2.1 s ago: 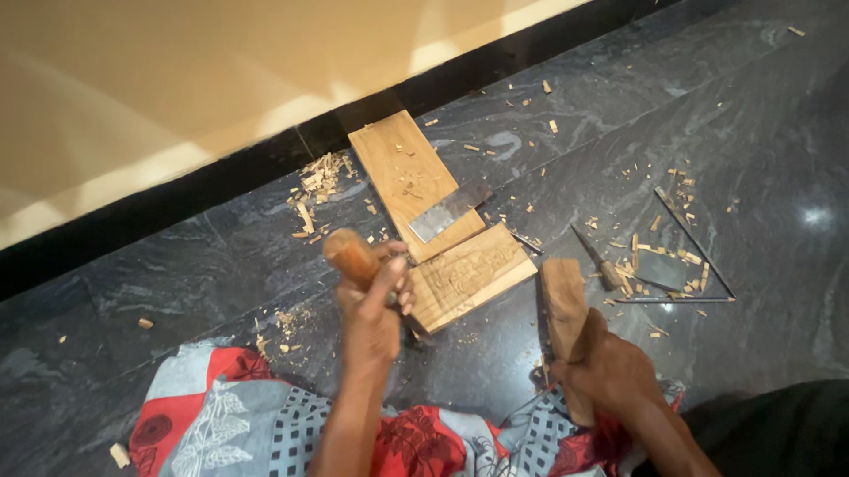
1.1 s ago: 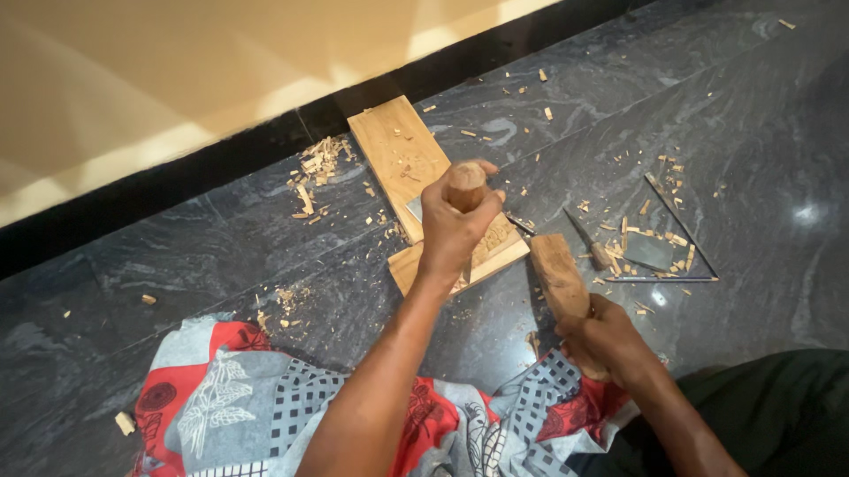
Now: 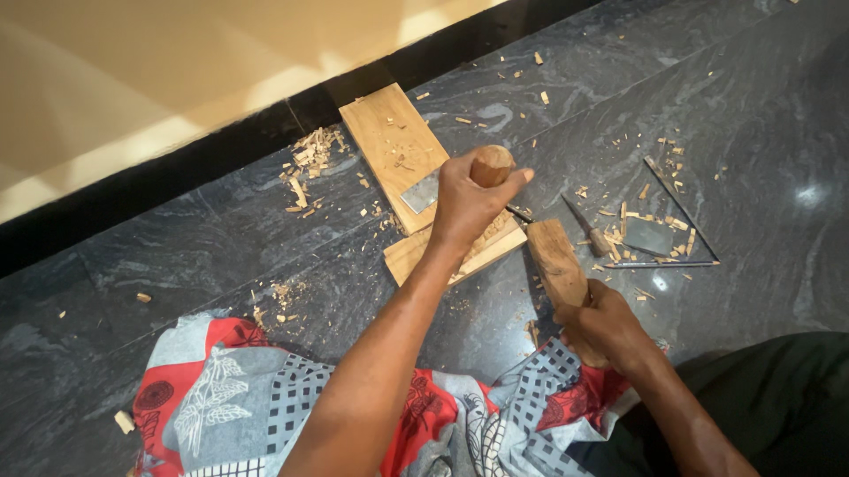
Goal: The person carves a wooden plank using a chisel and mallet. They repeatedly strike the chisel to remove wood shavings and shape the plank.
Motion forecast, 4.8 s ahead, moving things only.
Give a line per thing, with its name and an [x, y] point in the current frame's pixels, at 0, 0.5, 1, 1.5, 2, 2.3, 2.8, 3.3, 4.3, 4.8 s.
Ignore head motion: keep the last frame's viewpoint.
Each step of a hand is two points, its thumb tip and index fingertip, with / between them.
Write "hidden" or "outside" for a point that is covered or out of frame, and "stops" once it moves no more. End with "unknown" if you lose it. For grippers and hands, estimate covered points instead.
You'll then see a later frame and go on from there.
wooden-handled chisel: [490, 170] [491, 168] [516, 181] [526, 180] [523, 178] [518, 181] [447, 200] [548, 205] [533, 213] [525, 211]
wooden block mallet: [565, 286] [564, 285] [614, 152] [640, 138] [626, 139] [581, 172] [602, 182] [644, 245] [630, 253] [628, 255]
left hand: [527, 173]/[515, 175] [529, 172]/[517, 174] [535, 194]/[530, 182] [543, 192]/[537, 177] [537, 193]/[532, 181] [534, 195]/[533, 182] [477, 197]/[477, 184] [572, 203]/[526, 138] [543, 203]/[520, 191] [533, 202]/[511, 196]
right hand: [560, 313]/[563, 298] [561, 312]/[565, 297] [607, 235]/[658, 149] [612, 217]/[659, 150] [599, 229]/[641, 139] [596, 231]/[639, 141] [608, 250]/[659, 162] [618, 285]/[628, 274] [609, 288]/[615, 283] [607, 290]/[615, 281]

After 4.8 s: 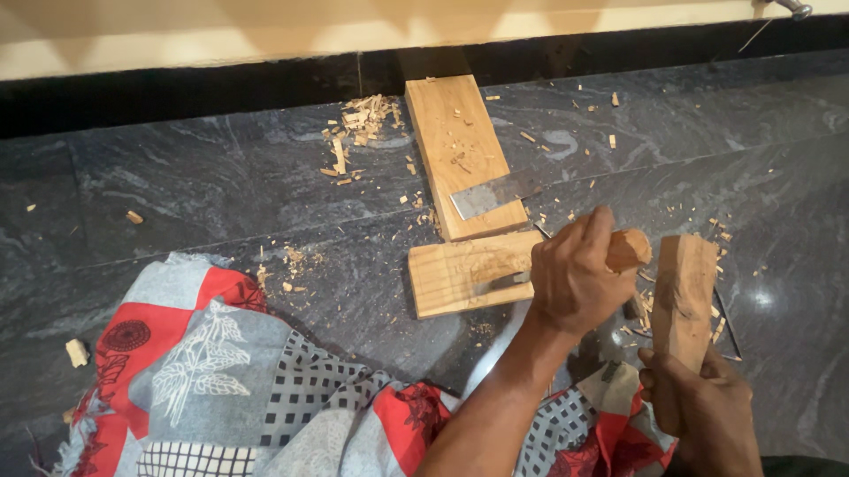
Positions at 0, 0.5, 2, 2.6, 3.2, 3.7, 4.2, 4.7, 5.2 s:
wooden-handled chisel: [617, 253] [603, 244] [612, 251] [604, 248] [601, 237] [592, 236] [617, 252] [605, 242] [601, 238]
wooden block mallet: [682, 325] [674, 234] [750, 263] [677, 235] [707, 208] [706, 209] [709, 286] [702, 286] [702, 285]
left hand: [626, 246]/[609, 234] [604, 242]/[599, 227] [617, 257]/[606, 232] [607, 251]/[595, 240] [605, 242]/[594, 231] [604, 231]/[589, 228] [627, 259]/[617, 229] [608, 244]/[598, 221] [603, 241]/[593, 221]
right hand: [652, 354]/[657, 346] [673, 303]/[734, 250] [686, 315]/[752, 281] [675, 302]/[757, 229] [672, 277]/[745, 225] [677, 286]/[757, 209] [662, 340]/[723, 295] stops

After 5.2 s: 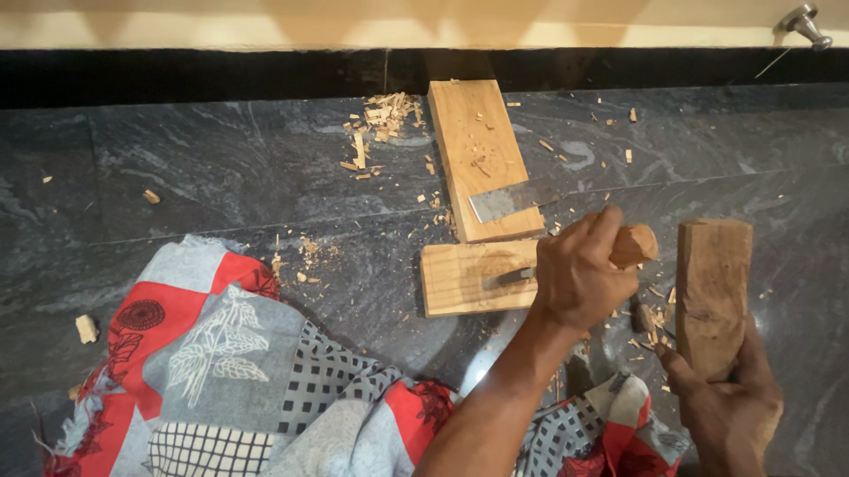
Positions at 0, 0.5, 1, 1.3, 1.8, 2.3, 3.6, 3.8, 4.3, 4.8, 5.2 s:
wooden-handled chisel: [624, 248] [610, 231] [615, 238] [610, 239] [658, 262] [622, 246] [630, 250] [651, 272] [620, 248] [620, 244] [620, 240]
wooden block mallet: [712, 301] [716, 298] [716, 218] [742, 217] [764, 282] [750, 281] [744, 280] [745, 279] [737, 283] [736, 284] [718, 244]
left hand: [624, 251]/[617, 231] [621, 226]/[608, 204] [623, 237]/[610, 220] [615, 243]/[606, 223] [655, 273]/[652, 228] [624, 249]/[619, 220] [641, 254]/[632, 231] [649, 279]/[641, 249] [627, 247]/[619, 218] [625, 242]/[619, 213] [623, 243]/[615, 226]
right hand: [670, 353]/[726, 313] [670, 350]/[727, 310] [681, 293]/[754, 239] [684, 278]/[756, 237] [694, 323]/[769, 286] [687, 329]/[769, 283] [679, 327]/[753, 281] [683, 329]/[763, 278] [679, 329]/[754, 280] [678, 332]/[753, 281] [679, 309]/[753, 255]

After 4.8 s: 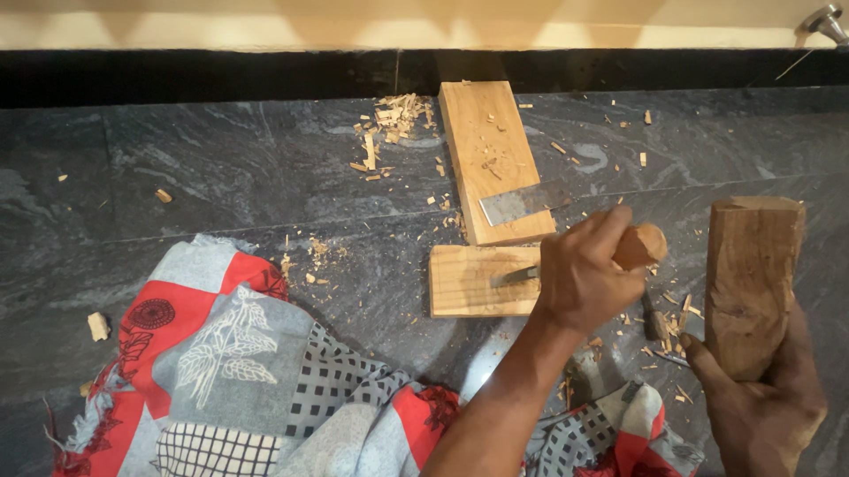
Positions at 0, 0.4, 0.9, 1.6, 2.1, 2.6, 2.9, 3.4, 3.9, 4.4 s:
wooden-handled chisel: [630, 248] [631, 244] [634, 246] [636, 245] [623, 239] [654, 278] [635, 265] [626, 254] [615, 246] [618, 249]
wooden block mallet: [749, 290] [731, 249] [728, 247] [716, 252] [726, 250] [804, 286] [786, 284] [779, 284] [785, 279] [760, 236]
left hand: [636, 246]/[630, 217] [633, 246]/[626, 229] [633, 256]/[628, 231] [628, 258]/[628, 229] [639, 237]/[619, 224] [654, 279]/[651, 245] [631, 266]/[630, 237] [628, 254]/[620, 227] [621, 246]/[612, 221] [613, 253]/[608, 230]
right hand: [689, 338]/[768, 287] [690, 314]/[768, 261] [690, 305]/[754, 273] [685, 312]/[762, 254] [691, 313]/[747, 284] [726, 336]/[791, 324] [709, 335]/[760, 327] [700, 335]/[760, 313] [713, 338]/[778, 315] [685, 308]/[748, 263]

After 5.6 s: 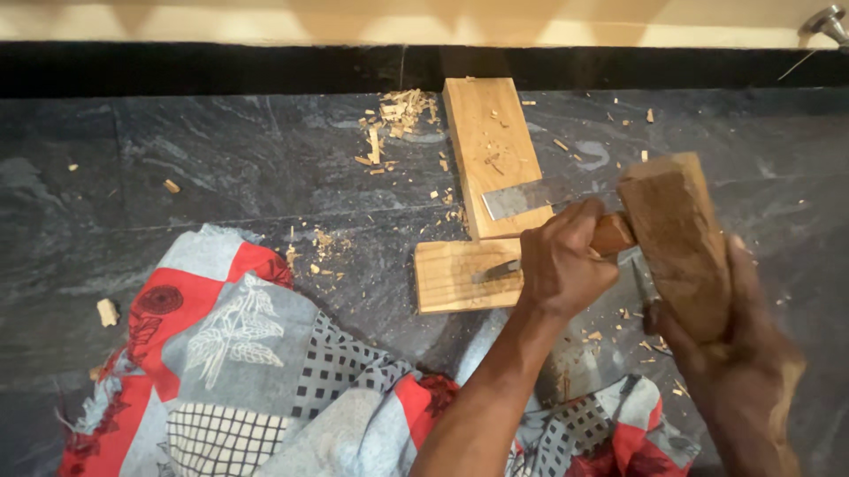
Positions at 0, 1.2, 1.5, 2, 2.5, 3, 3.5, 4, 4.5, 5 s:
wooden-handled chisel: [605, 236] [610, 244] [606, 239] [576, 227] [582, 223] [572, 233] [641, 284] [605, 257] [589, 257] [585, 258]
wooden block mallet: [681, 249] [731, 287] [729, 288] [706, 187] [663, 211] [716, 283] [715, 315] [707, 313] [712, 312] [751, 285]
left hand: [598, 237]/[600, 215] [612, 242]/[602, 224] [607, 241]/[597, 219] [588, 221]/[574, 210] [589, 221]/[576, 211] [596, 225]/[575, 207] [644, 284]/[630, 255] [608, 247]/[596, 236] [594, 248]/[579, 225] [588, 255]/[576, 233]
right hand: [661, 308]/[755, 244] [676, 339]/[750, 294] [674, 343]/[747, 294] [689, 276]/[723, 250] [660, 280]/[738, 208] [662, 344]/[744, 280] [658, 360]/[708, 320] [652, 361]/[704, 316] [654, 365]/[709, 312] [660, 340]/[739, 303]

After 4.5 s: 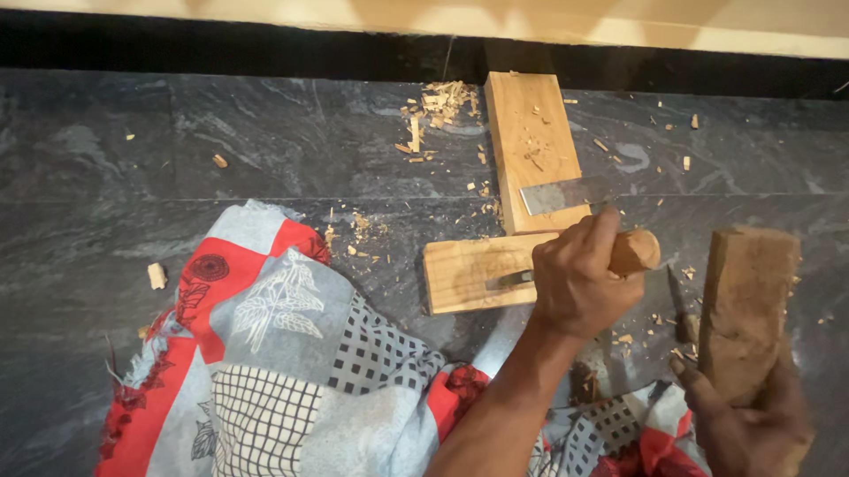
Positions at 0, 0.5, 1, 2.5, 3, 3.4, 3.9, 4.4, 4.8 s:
wooden-handled chisel: [625, 253] [621, 254] [615, 259] [625, 261] [621, 261] [620, 258] [614, 252] [611, 252] [626, 271]
wooden block mallet: [746, 317] [791, 289] [684, 247] [727, 326] [786, 282] [708, 251] [695, 251] [741, 264] [754, 333]
left hand: [630, 245]/[617, 221] [623, 252]/[613, 228] [617, 248]/[608, 243] [629, 260]/[614, 247] [622, 254]/[611, 249] [617, 257]/[609, 246] [616, 258]/[604, 237] [623, 247]/[610, 242] [630, 275]/[616, 258]
right hand: [683, 366]/[743, 317] [693, 339]/[777, 306] [687, 315]/[760, 254] [673, 374]/[759, 331] [691, 347]/[786, 305] [686, 320]/[770, 250] [687, 325]/[769, 257] [690, 336]/[783, 266] [689, 378]/[800, 334]

